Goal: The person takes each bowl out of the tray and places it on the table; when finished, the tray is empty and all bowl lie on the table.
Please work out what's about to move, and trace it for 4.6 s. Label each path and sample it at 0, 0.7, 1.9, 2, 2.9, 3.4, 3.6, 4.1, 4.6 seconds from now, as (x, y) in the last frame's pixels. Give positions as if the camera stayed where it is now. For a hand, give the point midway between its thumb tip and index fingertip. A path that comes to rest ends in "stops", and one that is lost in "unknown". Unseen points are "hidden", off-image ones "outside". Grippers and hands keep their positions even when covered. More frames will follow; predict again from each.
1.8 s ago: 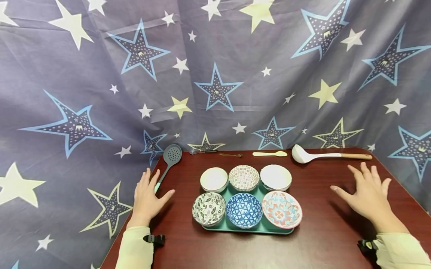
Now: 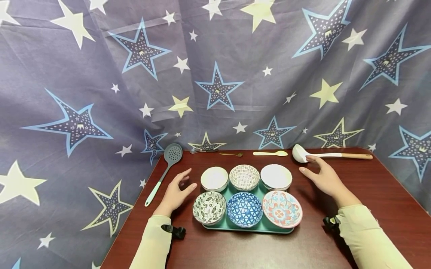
white bowl: (275, 177) (275, 177) (275, 177) (275, 177) (276, 176) (278, 175) (279, 174) (285, 172) (296, 176)
left hand: (190, 176) (196, 179) (199, 181) stops
right hand: (298, 161) (284, 167) (282, 170) (282, 170) (282, 171) (284, 169) (286, 167) (292, 166) (302, 170)

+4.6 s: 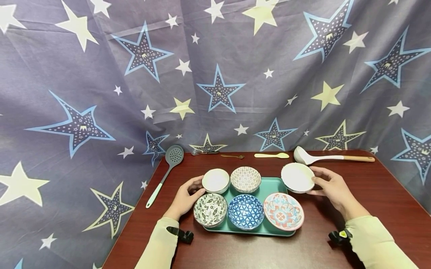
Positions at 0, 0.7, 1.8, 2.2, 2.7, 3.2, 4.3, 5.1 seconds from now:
right hand: (304, 172) (309, 176) (307, 176) (306, 176) (307, 176) (309, 167) (266, 153) (251, 161)

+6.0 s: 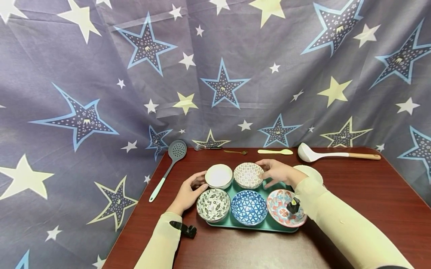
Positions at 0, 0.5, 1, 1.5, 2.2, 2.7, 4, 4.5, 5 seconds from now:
brown lattice-patterned bowl: (249, 176) (248, 176) (249, 176) (252, 173) (260, 166) (270, 163) (311, 166) (334, 171) (344, 172)
right hand: (252, 170) (252, 170) (254, 170) (257, 167) (266, 161) (276, 159) (318, 165) (342, 171) (353, 173)

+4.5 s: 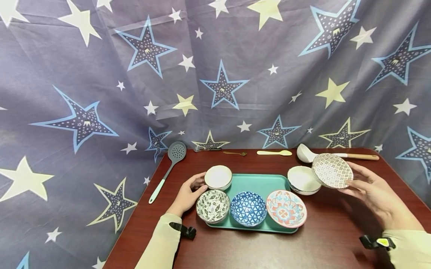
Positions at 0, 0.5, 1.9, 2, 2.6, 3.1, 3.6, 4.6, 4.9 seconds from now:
brown lattice-patterned bowl: (332, 171) (343, 172) (345, 179) (345, 179) (344, 182) stops
right hand: (340, 172) (351, 173) (356, 180) (356, 180) (354, 182) (353, 181) (352, 181) (351, 182) (356, 179)

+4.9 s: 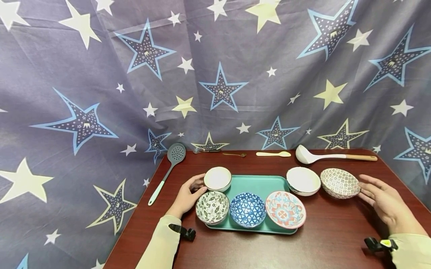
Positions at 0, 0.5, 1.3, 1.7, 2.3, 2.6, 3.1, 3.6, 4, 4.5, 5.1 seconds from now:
left hand: (201, 180) (202, 180) (201, 180) (201, 181) (199, 180) (197, 181) (193, 185) (194, 195) (197, 201) stops
right hand: (354, 180) (360, 169) (331, 153) (308, 151) (280, 150) (271, 151) (261, 150) (248, 149) (240, 153) (231, 159) (227, 164)

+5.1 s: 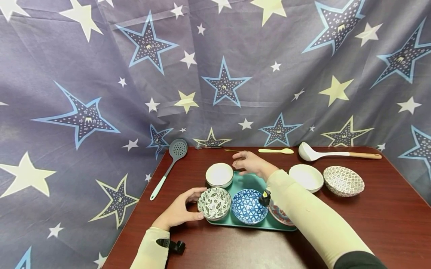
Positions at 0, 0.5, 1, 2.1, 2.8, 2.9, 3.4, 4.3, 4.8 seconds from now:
cream bowl with tan rim: (220, 176) (220, 176) (220, 175) (221, 174) (227, 166) (228, 165) (236, 162) (268, 160) (291, 160)
right hand: (229, 161) (226, 163) (224, 164) (225, 165) (231, 158) (232, 157) (241, 155) (275, 154) (298, 155)

